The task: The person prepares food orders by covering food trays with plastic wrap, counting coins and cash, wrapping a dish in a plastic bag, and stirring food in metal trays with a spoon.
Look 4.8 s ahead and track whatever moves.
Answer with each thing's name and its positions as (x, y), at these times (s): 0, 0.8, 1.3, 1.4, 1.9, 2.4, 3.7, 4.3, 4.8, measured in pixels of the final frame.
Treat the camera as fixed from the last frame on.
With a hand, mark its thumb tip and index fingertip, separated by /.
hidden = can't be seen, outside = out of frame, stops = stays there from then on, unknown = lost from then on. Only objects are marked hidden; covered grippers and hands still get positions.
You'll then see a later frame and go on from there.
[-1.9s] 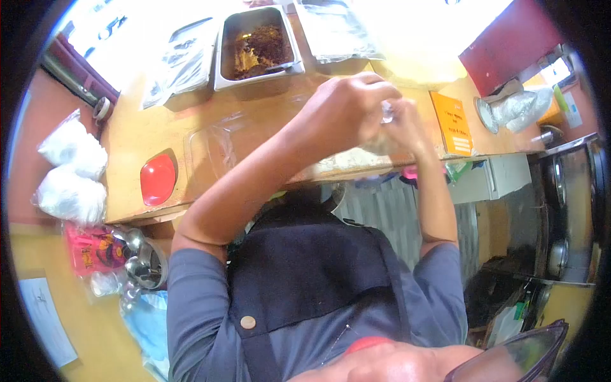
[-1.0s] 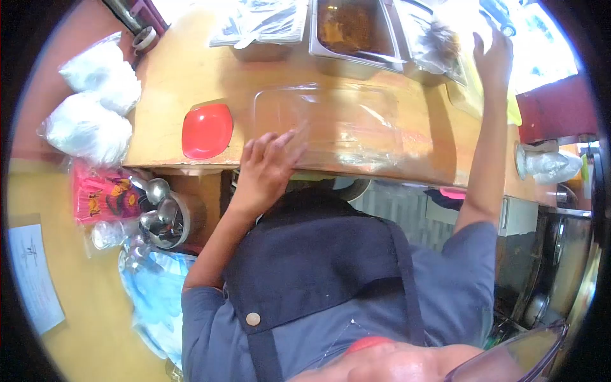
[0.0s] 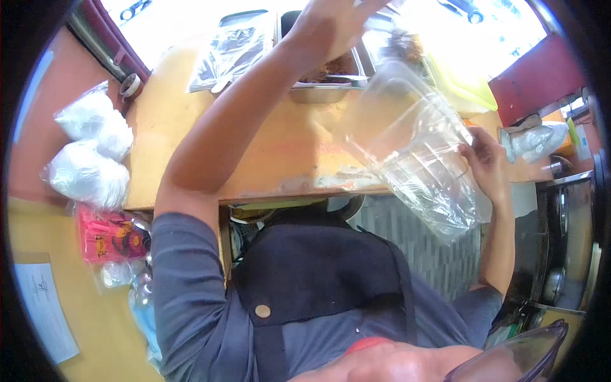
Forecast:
clear plastic-wrapped tray lid: (415, 153) (348, 58) (323, 38) (323, 40) (314, 49) (312, 46) (306, 53) (304, 53) (308, 39)
small red dish: (201, 170) (201, 170) (201, 170) (201, 170) (201, 170) (201, 170) (194, 173) (211, 167) (266, 145)
left hand: (370, 15)/outside (295, 7)/(298, 3) (355, 86)/(356, 79) (345, 84)/(346, 79) (313, 91)/(316, 72) (306, 90)/(306, 75) (175, 168)/(166, 162) (185, 165)/(183, 154) (241, 141)/(241, 133)
right hand: (463, 147)/(466, 131) (364, 42)/(363, 46) (341, 27)/(343, 30) (340, 29)/(341, 31) (343, 45)/(345, 40) (346, 57)/(347, 50) (276, 33)/(284, 27) (289, 55)/(293, 50) (281, 66)/(284, 54)

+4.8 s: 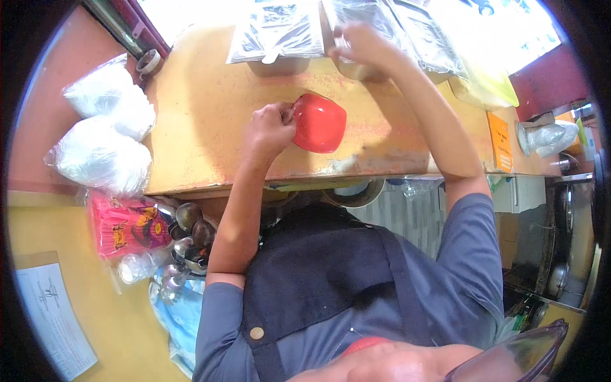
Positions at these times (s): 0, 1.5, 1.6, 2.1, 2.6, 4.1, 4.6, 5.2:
small red dish: (318, 123) (459, 124) (459, 124) hidden hidden hidden hidden hidden
purple banknote: hidden hidden hidden hidden (528, 280) (528, 335) (516, 327) hidden
lime green square plate: hidden hidden hidden hidden (544, 322) (540, 321) (540, 316) (535, 313)
plastic-wrapped black calculator: hidden hidden hidden hidden hidden (529, 310) (529, 299) (527, 294)
left hand: (291, 117)/(290, 109) (456, 111)/(460, 98) (487, 130)/(487, 118) (536, 236)/(536, 226) (530, 282)/(528, 281) (534, 303)/(532, 303) (535, 293)/(534, 292) (533, 288)/(532, 287)
right hand: (334, 44)/(336, 33) (477, 232)/(476, 232) (470, 238)/(470, 237) (462, 287)/(461, 290) (522, 287)/(522, 287) (528, 336)/(528, 337) (518, 323)/(516, 324) (516, 319)/(515, 319)

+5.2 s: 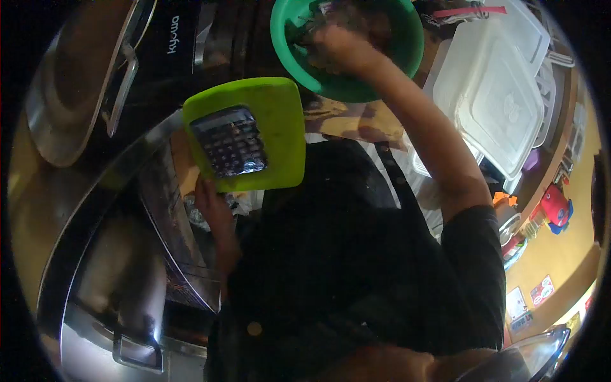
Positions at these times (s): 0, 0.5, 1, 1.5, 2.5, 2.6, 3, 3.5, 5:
purple banknote: hidden hidden (334, 10) (350, 5) hidden hidden hidden hidden hidden
lime green square plate: (248, 134) (247, 132) (247, 133) (244, 137) (245, 134) (244, 134) (243, 133) (244, 133) (346, 49)
plastic-wrapped black calculator: (229, 141) (230, 141) (231, 137) (229, 141) (230, 140) (229, 139) (229, 139) (228, 141) (337, 52)
left hand: (212, 182)/(207, 172) (215, 181)/(208, 172) (215, 182)/(207, 171) (214, 180)/(209, 171) (210, 179)/(208, 172) (212, 182)/(206, 172) (215, 181)/(208, 171) (215, 185)/(203, 176) (306, 119)/(296, 100)
right hand: (317, 54)/(307, 45) (330, 31)/(325, 17) (334, 40)/(327, 27) (359, 38)/(359, 27) (323, 23)/(321, 17) (319, 10)/(319, 8) (313, 28)/(315, 12) (347, 13)/(342, 2) (483, 263)/(459, 258)

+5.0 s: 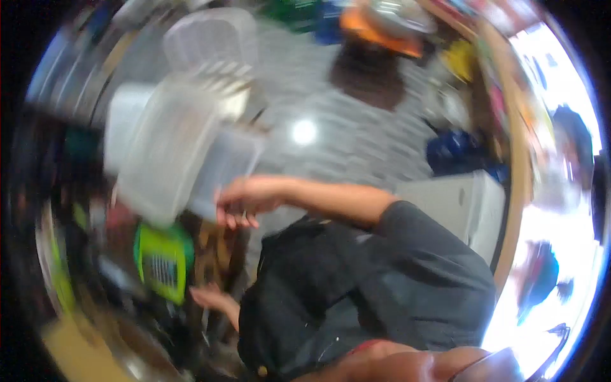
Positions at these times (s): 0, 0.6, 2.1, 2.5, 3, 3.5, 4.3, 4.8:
clear plastic bag: hidden hidden hidden hidden (569, 169) (535, 100) (513, 73) (513, 69)
left hand: (192, 288)/(192, 284) (431, 61)/(426, 56) (522, 35)/(528, 34) (522, 52)/(525, 56) (536, 80)/(539, 83) (536, 97)/(541, 102) (519, 66)/(517, 68) (517, 64)/(519, 67)
right hand: (215, 196)/(224, 225) (433, 128)/(426, 121) (553, 110)/(554, 111) (557, 132)/(562, 134) (570, 165)/(572, 173) (522, 89)/(521, 86) (523, 87)/(523, 91) (528, 86)/(530, 89)

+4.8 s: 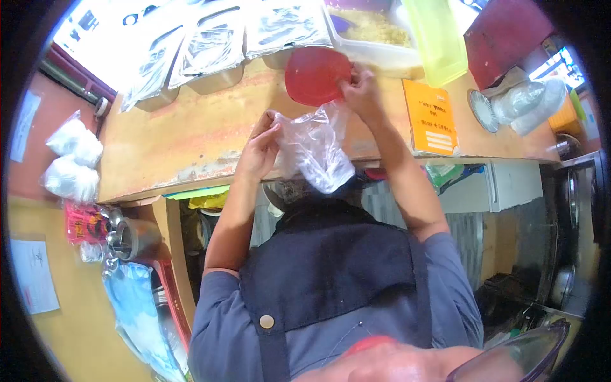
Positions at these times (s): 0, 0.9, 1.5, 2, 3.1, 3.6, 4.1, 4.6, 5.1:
small red dish: (318, 75) (337, 153) (336, 153) (320, 135) (463, 123) (503, 145) (491, 125) (485, 123) (485, 123)
clear plastic bag: (315, 148) (311, 151) (340, 126) (321, 130) (462, 124) (501, 145) (490, 125) (485, 123) (485, 123)
white plate with black striped rim: (483, 111) (483, 111) (483, 111) (483, 111) (483, 111) (482, 110) (476, 118) (292, 187) (108, 278)
left hand: (274, 125)/(277, 112) (285, 105)/(288, 90) (335, 154)/(333, 113) (316, 136)/(316, 128) (448, 148)/(449, 127) (484, 121)/(486, 120) (480, 127)/(486, 124) (275, 277)/(281, 268) (153, 337)/(139, 340)
right hand: (336, 78)/(337, 66) (351, 132)/(338, 114) (341, 120)/(347, 117) (340, 166)/(337, 140) (480, 127)/(478, 110) (513, 155)/(515, 143) (494, 126)/(499, 120) (328, 177)/(308, 179) (108, 278)/(111, 271)

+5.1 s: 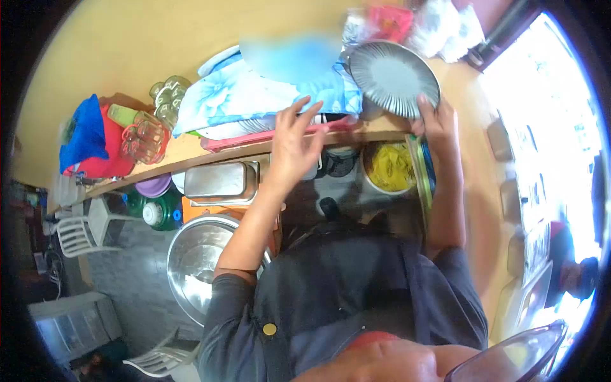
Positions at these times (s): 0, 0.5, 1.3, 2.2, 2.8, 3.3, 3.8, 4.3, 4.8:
clear plastic-wrapped tray lid: (533, 191) (533, 191) (533, 191) (533, 191) (533, 191) (533, 191) (536, 184) (540, 177) (526, 143)
white plate with black striped rim: (393, 79) (307, 2) (265, 39) hidden hidden hidden hidden hidden hidden
blue and white floral cloth: (263, 95) (267, 93) (261, 86) (263, 87) (292, 67) stops
metal serving spoon: hidden hidden hidden hidden hidden hidden hidden (529, 206) (528, 191)
left hand: (323, 130)/(321, 104) (297, 55)/(301, 47) (282, 79)/(292, 63) (281, 60)/(281, 53) (319, 12)/(323, 2) (516, 159)/(525, 158) (539, 182)/(542, 182) (542, 174)/(545, 172) (559, 144)/(558, 140)
right hand: (419, 97)/(416, 98) (326, 3)/outside (274, 33)/(273, 33) (267, 37)/(272, 37) (475, 118)/(474, 116) (524, 220)/(525, 214) (538, 216)/(540, 216) (526, 336)/(531, 339) (523, 196)/(524, 193)

